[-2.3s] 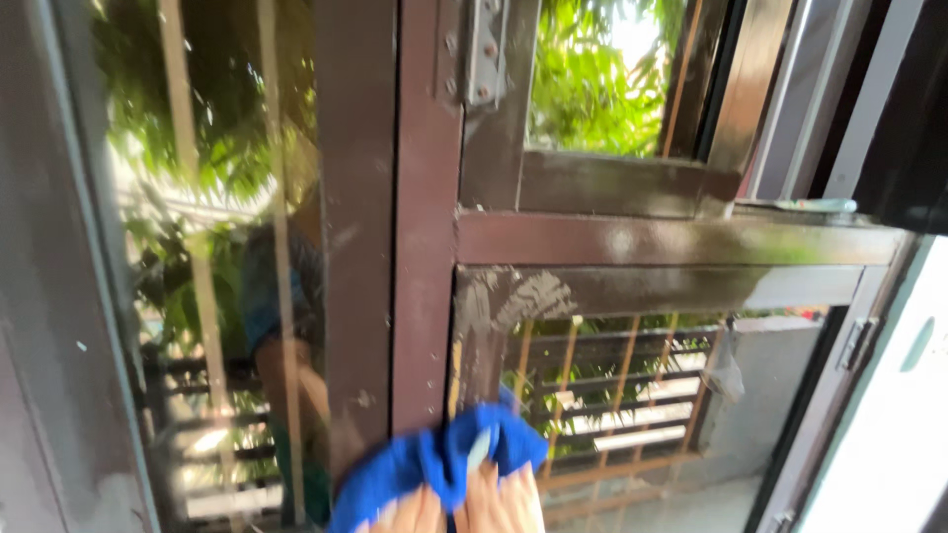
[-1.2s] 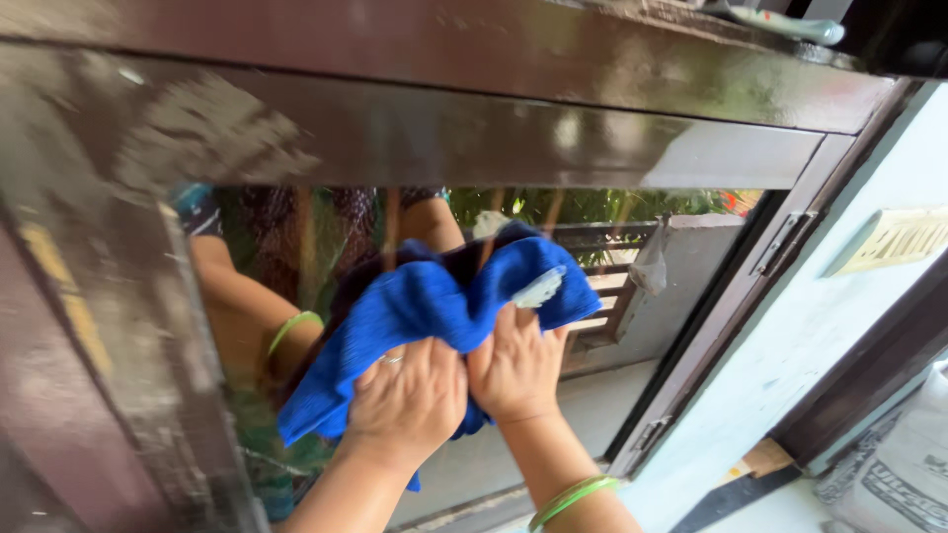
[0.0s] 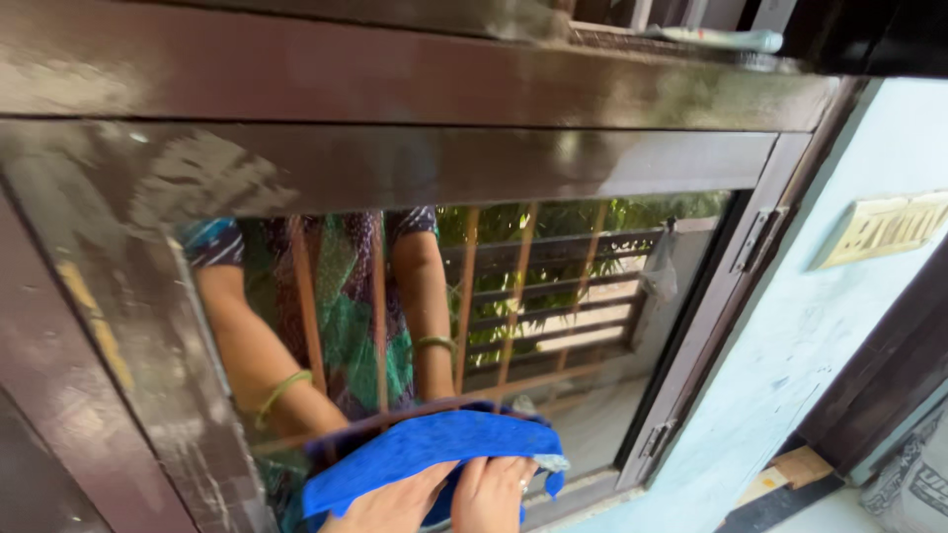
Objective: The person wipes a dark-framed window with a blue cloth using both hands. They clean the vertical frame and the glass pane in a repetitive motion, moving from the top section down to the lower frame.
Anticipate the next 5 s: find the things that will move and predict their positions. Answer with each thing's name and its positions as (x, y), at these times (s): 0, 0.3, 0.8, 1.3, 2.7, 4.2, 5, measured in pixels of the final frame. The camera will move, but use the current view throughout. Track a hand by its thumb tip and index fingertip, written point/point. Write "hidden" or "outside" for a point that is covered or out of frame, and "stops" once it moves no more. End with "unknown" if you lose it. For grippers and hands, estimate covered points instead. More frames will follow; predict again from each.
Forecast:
blue cloth: (437, 447) (372, 408) (369, 296) (378, 405) (245, 385) outside outside
left hand: (444, 464)/(443, 406) (425, 445)/(421, 382) (366, 361)/(370, 304) (365, 431)/(359, 380) (236, 444)/(236, 387) outside outside/(457, 529)
right hand: (472, 450)/(501, 419) (402, 414)/(468, 379) (378, 313)/(425, 263) (394, 420)/(422, 376) (257, 408)/(348, 350) outside outside/(492, 531)

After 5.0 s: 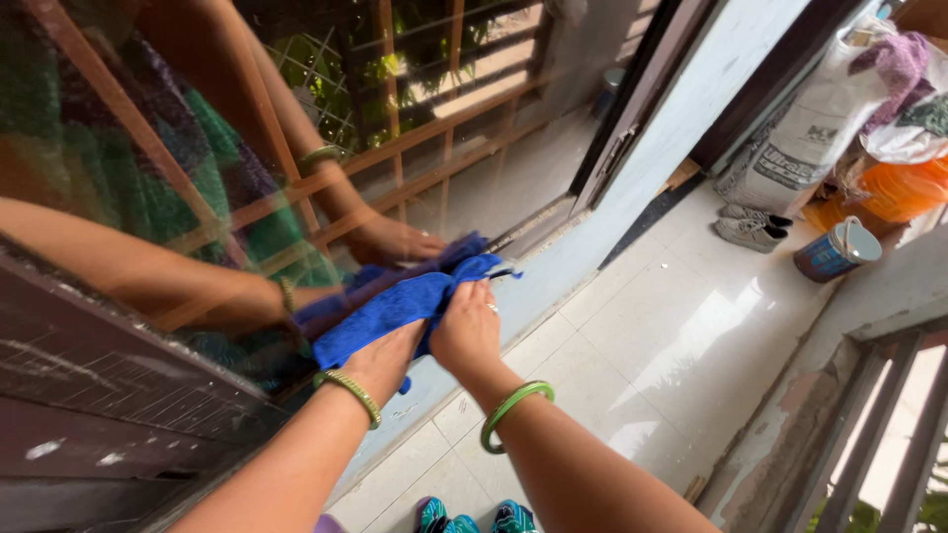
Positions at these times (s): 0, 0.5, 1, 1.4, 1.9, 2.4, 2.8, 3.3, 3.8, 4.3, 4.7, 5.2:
blue cloth: (403, 308) (310, 373) (287, 405) (341, 361) (419, 308) (454, 278) (375, 342) (276, 410) (125, 460) outside hidden outside
left hand: (416, 323)/(434, 289) (316, 411)/(338, 359) (276, 466)/(302, 407) (335, 410)/(347, 373) (404, 355)/(405, 352) (451, 325)/(456, 325) (369, 381)/(364, 373) (286, 464)/(302, 435) outside/(106, 442) unknown
right hand: (440, 312)/(467, 281) (349, 400)/(373, 353) (290, 461)/(329, 385) (340, 419)/(384, 342) (420, 352)/(468, 281) (461, 316)/(501, 246) (407, 384)/(425, 310) (310, 476)/(319, 388) (154, 427)/(233, 331) unknown

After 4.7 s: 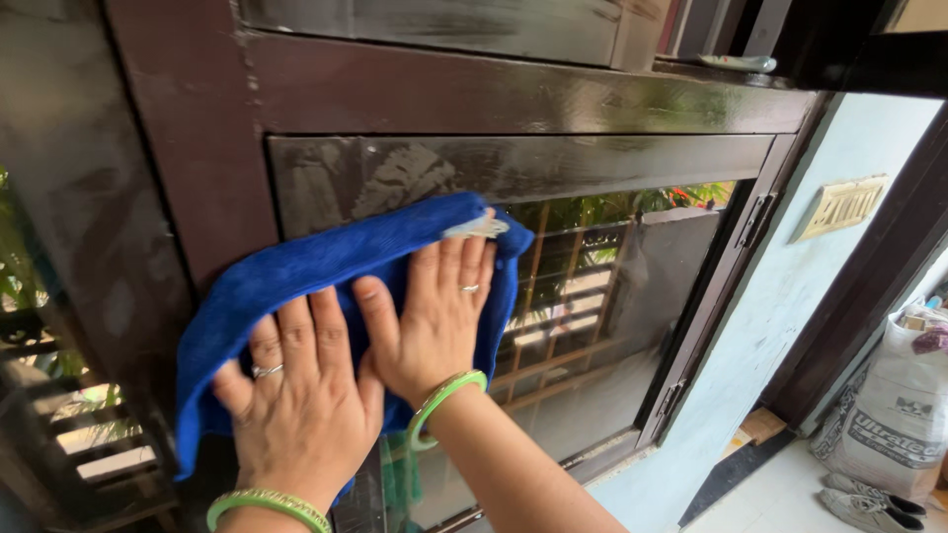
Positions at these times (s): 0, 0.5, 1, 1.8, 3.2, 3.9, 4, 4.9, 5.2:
blue cloth: (348, 289) (529, 266) (530, 368) (181, 143) (323, 310) (123, 33) (134, 72) (194, 226) outside
left hand: (374, 353)/(315, 276) (535, 322)/(530, 256) (536, 413)/(541, 366) (197, 176)/(58, 93) (337, 303)/(288, 240) outside outside (194, 182)/(140, 82) outside
right hand: (364, 283)/(438, 216) (545, 263)/(598, 226) (549, 366)/(576, 337) (212, 153)/outside (349, 293)/(421, 226) outside outside (238, 198)/(241, 102) outside

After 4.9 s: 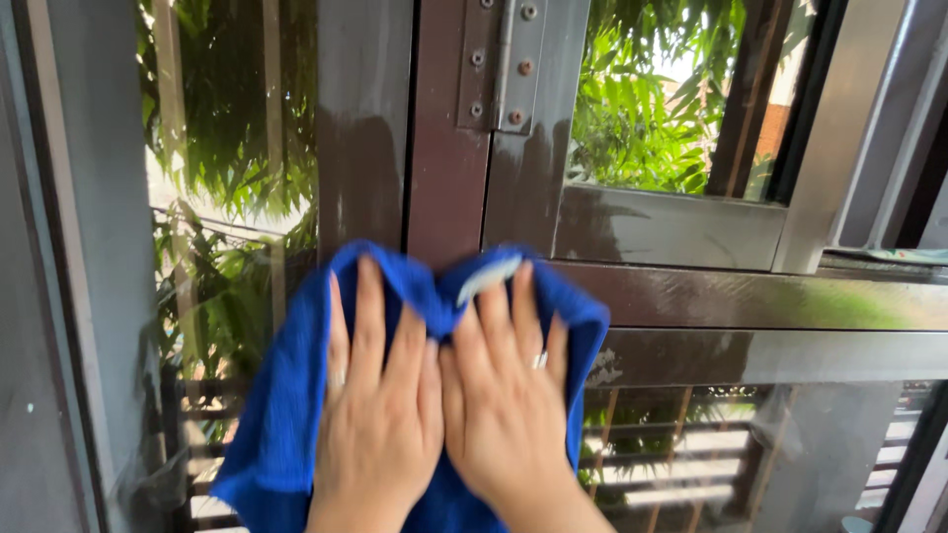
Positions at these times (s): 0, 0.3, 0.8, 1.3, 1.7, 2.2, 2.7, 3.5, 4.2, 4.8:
blue cloth: (422, 385) (442, 192) (433, 261) (400, 465) (394, 441) (399, 156) (393, 314) (397, 434) (408, 258) (408, 434)
left hand: (431, 353)/(418, 285) (456, 109)/(418, 8) (439, 191)/(380, 108) (411, 416)/(367, 355) (404, 392)/(362, 332) (423, 69)/outside (408, 251)/(346, 173) (400, 409)/(353, 350) (425, 190)/(379, 97) (424, 414)/(388, 347)
right hand: (449, 362)/(468, 293) (470, 126)/(535, 33) (458, 201)/(524, 127) (426, 424)/(470, 359) (420, 402)/(457, 338) (445, 80)/outside (430, 263)/(493, 188) (418, 423)/(462, 362) (444, 208)/(519, 126) (441, 439)/(492, 371)

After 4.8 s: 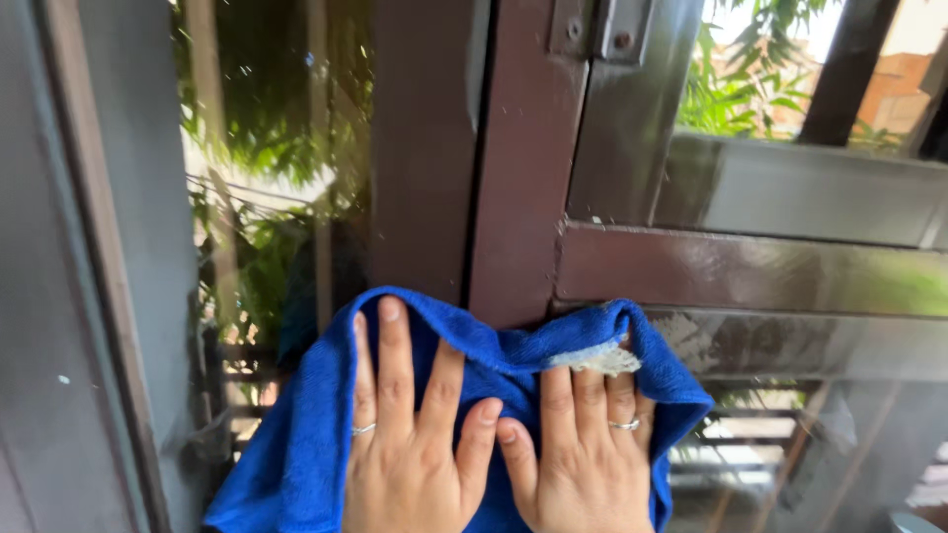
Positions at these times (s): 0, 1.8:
blue cloth: (471, 422) (434, 193)
left hand: (492, 401)/(452, 324) (454, 78)/outside
right hand: (503, 426)/(563, 353) (480, 109)/outside

